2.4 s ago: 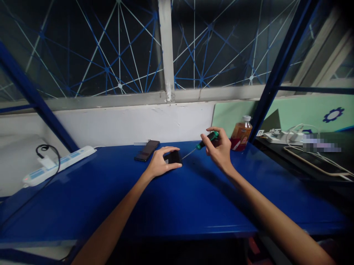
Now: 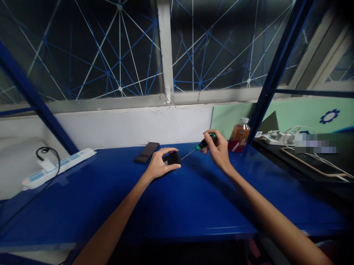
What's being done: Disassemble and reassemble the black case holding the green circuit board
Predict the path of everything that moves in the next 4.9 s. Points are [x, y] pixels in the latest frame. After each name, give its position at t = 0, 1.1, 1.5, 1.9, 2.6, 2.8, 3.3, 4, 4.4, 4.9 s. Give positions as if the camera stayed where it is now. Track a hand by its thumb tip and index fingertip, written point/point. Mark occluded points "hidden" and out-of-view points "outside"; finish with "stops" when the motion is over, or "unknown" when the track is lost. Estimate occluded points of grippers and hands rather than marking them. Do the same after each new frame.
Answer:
black case with label and yellow connectors: [167, 162] [167, 161] [167, 161] [167, 161] [167, 161] [168, 161] [167, 161] [168, 162] [168, 162] [166, 169]
right hand: [205, 136]/[205, 136] [205, 138]/[205, 135] [204, 139]/[205, 135] [202, 139]/[205, 136] [204, 139]/[205, 133] [201, 140]/[204, 134] [200, 140]/[204, 133] [199, 141]/[203, 132] [199, 141]/[203, 133] [203, 139]/[205, 135]

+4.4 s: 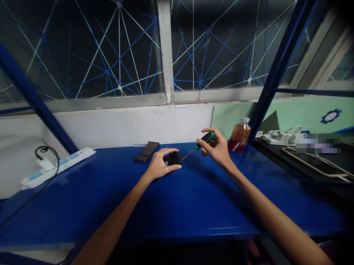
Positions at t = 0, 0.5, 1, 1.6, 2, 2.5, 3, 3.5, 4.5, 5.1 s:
black case with label and yellow connectors: [168, 162] [166, 169] [166, 170] [167, 172] [167, 176] [175, 180] [174, 182] [164, 175] stops
left hand: [181, 165]/[180, 151] [184, 174]/[184, 158] [184, 174]/[184, 159] [182, 173]/[181, 157] [182, 172]/[176, 155] [180, 165]/[167, 154] [163, 180]/[184, 172] [170, 185]/[169, 167] [180, 167]/[180, 168] [183, 170]/[184, 159]
right hand: [199, 140]/[203, 132] [203, 139]/[205, 135] [202, 142]/[204, 138] [201, 143]/[204, 140] [201, 142]/[204, 139] [201, 141]/[205, 139] [204, 138]/[207, 136] [204, 138]/[207, 137] [197, 143]/[200, 141] [198, 141]/[201, 139]

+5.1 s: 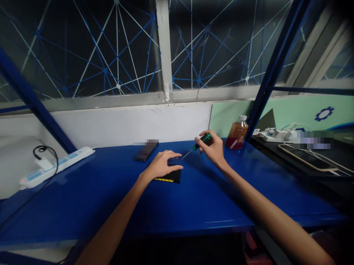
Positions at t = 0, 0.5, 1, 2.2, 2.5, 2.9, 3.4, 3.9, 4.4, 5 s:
black case with label and yellow connectors: [165, 173] [165, 172] [166, 165] stops
green and black screwdriver: [197, 146] [201, 143] [202, 141] stops
left hand: [182, 167]/[183, 157] [180, 187]/[185, 160] [179, 171]/[180, 146] stops
right hand: [197, 139]/[200, 137] [201, 135]/[204, 134] [203, 133]/[206, 132] [205, 134]/[206, 127] [202, 134]/[207, 127] [203, 134]/[206, 129] [202, 135]/[206, 129] [204, 133]/[206, 130] [205, 135]/[206, 129] [207, 130]/[205, 133]

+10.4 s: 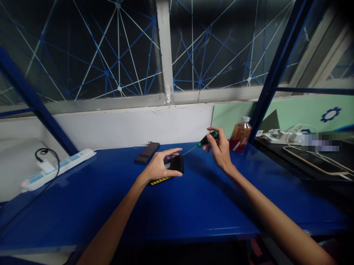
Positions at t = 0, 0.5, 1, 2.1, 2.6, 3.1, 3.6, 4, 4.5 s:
left hand: [182, 175]/[183, 149] [182, 175]/[182, 149] [182, 175]/[182, 149] [182, 174]/[182, 149] [184, 181]/[186, 158] [184, 184]/[186, 160] [187, 172]/[187, 166] [186, 168]/[186, 169] [186, 168]/[186, 168]
right hand: [207, 136]/[208, 130] [206, 138]/[208, 131] [207, 136]/[207, 129] [202, 138]/[205, 131] [203, 144]/[203, 138] stops

